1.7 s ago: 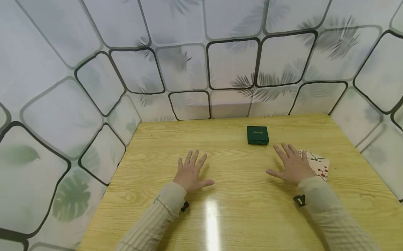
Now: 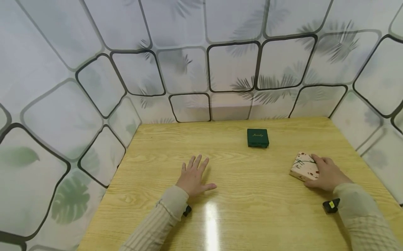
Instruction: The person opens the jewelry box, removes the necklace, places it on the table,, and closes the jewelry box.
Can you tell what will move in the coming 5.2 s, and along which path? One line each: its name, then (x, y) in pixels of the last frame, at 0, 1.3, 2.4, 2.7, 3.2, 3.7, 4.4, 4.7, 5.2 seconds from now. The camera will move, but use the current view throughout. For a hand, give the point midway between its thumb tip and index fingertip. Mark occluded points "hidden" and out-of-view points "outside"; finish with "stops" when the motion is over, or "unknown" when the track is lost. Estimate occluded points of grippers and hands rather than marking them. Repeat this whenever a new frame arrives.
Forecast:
cream floral box lid: (305, 167) (272, 167) (244, 171) (239, 172) (236, 174) (236, 174) (235, 170) (232, 172) (233, 173)
right hand: (306, 168) (273, 167) (243, 171) (239, 172) (237, 174) (236, 174) (244, 171) stops

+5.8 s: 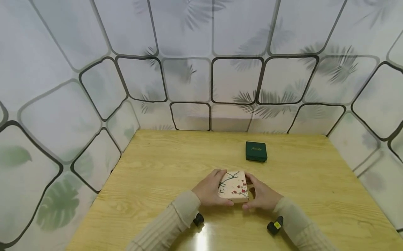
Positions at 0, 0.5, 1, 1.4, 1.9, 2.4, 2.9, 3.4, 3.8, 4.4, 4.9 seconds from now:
cream floral box lid: (233, 185) (233, 184) (234, 184) (234, 184) (234, 183) (234, 181) (233, 181) (232, 179) (228, 176) (208, 172) (187, 171)
cream jewelry box base: hidden hidden hidden hidden hidden (237, 194) (237, 194) (239, 193) (239, 186) (238, 183) (240, 183)
left hand: (230, 185) (230, 184) (231, 184) (231, 184) (231, 183) (231, 182) (230, 182) (229, 179) (224, 177) (205, 173) (184, 171)
right hand: (241, 187) (240, 186) (241, 187) (241, 187) (241, 185) (241, 183) (241, 183) (242, 183) (244, 182) stops

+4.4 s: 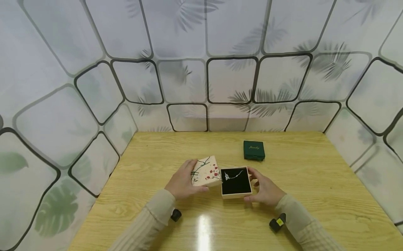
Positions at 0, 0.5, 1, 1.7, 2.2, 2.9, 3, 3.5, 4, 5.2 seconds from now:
cream floral box lid: (205, 172) (185, 172) (170, 170) (160, 170) stops
left hand: (203, 173) (182, 172) (166, 171) (157, 171) (156, 173) (167, 166) (171, 166) (195, 170) (215, 179) (225, 185)

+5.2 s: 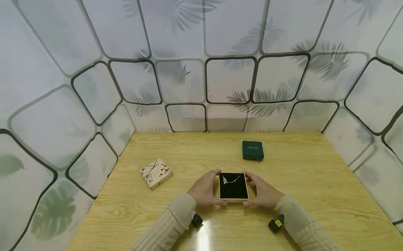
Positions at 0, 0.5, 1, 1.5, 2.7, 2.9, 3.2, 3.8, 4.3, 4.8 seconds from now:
right hand: (243, 187) (242, 187) (242, 187) (238, 179) (227, 185) (227, 187) (227, 188) (227, 191) (228, 190) (226, 186)

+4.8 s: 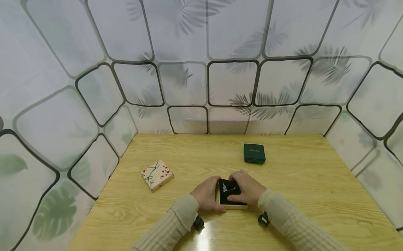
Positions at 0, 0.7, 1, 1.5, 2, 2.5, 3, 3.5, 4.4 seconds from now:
silver necklace: (229, 189) (229, 189) (229, 190) (229, 189) (230, 187) (231, 184) stops
left hand: (223, 192) (223, 192) (223, 193) (223, 192) (224, 192) (224, 190) (225, 185) stops
right hand: (228, 188) (228, 181) (229, 180) (229, 179) (230, 177) (232, 174) (231, 172) (231, 171) (237, 168)

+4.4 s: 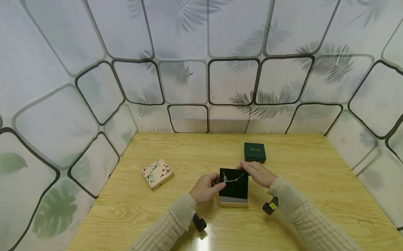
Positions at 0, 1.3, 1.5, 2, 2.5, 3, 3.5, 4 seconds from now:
right hand: (238, 167) (243, 169) (244, 169) (245, 168) (244, 168) (238, 171) (227, 175) (226, 178)

